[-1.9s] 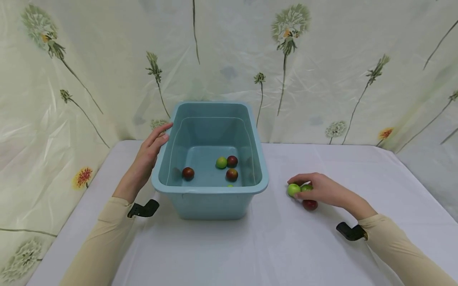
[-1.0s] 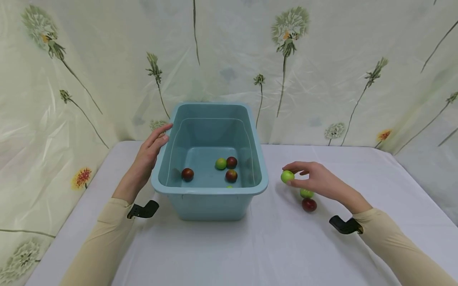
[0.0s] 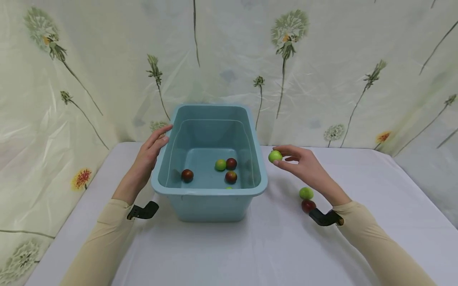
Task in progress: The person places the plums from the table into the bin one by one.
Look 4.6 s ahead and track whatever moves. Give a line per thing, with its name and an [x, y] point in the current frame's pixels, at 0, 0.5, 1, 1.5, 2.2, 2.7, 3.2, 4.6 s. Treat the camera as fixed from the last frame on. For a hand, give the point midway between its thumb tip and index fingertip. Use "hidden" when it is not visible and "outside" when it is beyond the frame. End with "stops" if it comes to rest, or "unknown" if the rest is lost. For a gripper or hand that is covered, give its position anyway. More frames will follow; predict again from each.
green plum: [275, 157] [272, 144] [267, 133] [252, 125] [231, 126] [221, 140] [224, 183] [224, 183]
right hand: [281, 155] [279, 143] [274, 132] [259, 126] [238, 128] [228, 141] [228, 141] [273, 142]

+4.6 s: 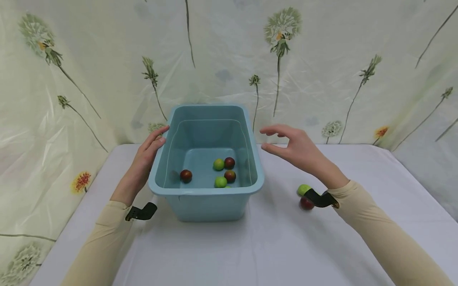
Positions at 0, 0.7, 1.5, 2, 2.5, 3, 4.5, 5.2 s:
green plum: [304, 191] [304, 191] [304, 191] [304, 191] [304, 189] [303, 187] [284, 169] [276, 154]
right hand: [269, 140] [292, 158] [304, 176] [308, 182] [310, 186] [308, 184] [290, 167] [282, 153]

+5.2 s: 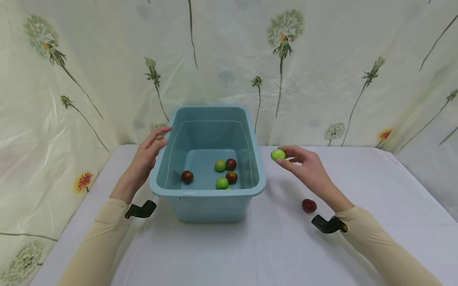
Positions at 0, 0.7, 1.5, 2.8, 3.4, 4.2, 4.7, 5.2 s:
green plum: [278, 156] [273, 141] [259, 125] [224, 135] [220, 147] [190, 153] stops
right hand: [284, 154] [281, 141] [268, 127] [232, 136] [227, 147] [233, 143] [247, 140] [266, 143]

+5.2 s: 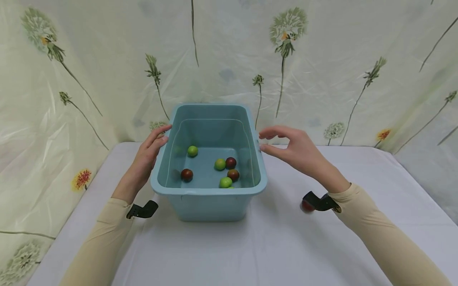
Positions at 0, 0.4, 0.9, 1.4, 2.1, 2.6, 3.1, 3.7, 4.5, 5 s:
dark red plum: [307, 207] [307, 207] [307, 207] [307, 207] [309, 204] [309, 203] [304, 192] [289, 179] [277, 159] [276, 151]
right hand: [268, 142] [285, 150] [301, 171] [308, 189] [312, 201] [313, 200] [307, 190] [293, 177] [282, 159] [281, 151]

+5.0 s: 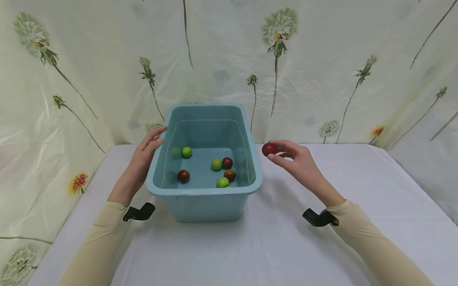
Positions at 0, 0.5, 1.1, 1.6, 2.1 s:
dark red plum: [269, 149] [266, 139] [255, 122] [240, 116] [224, 120]
right hand: [276, 150] [273, 139] [262, 124] [249, 117] [232, 123]

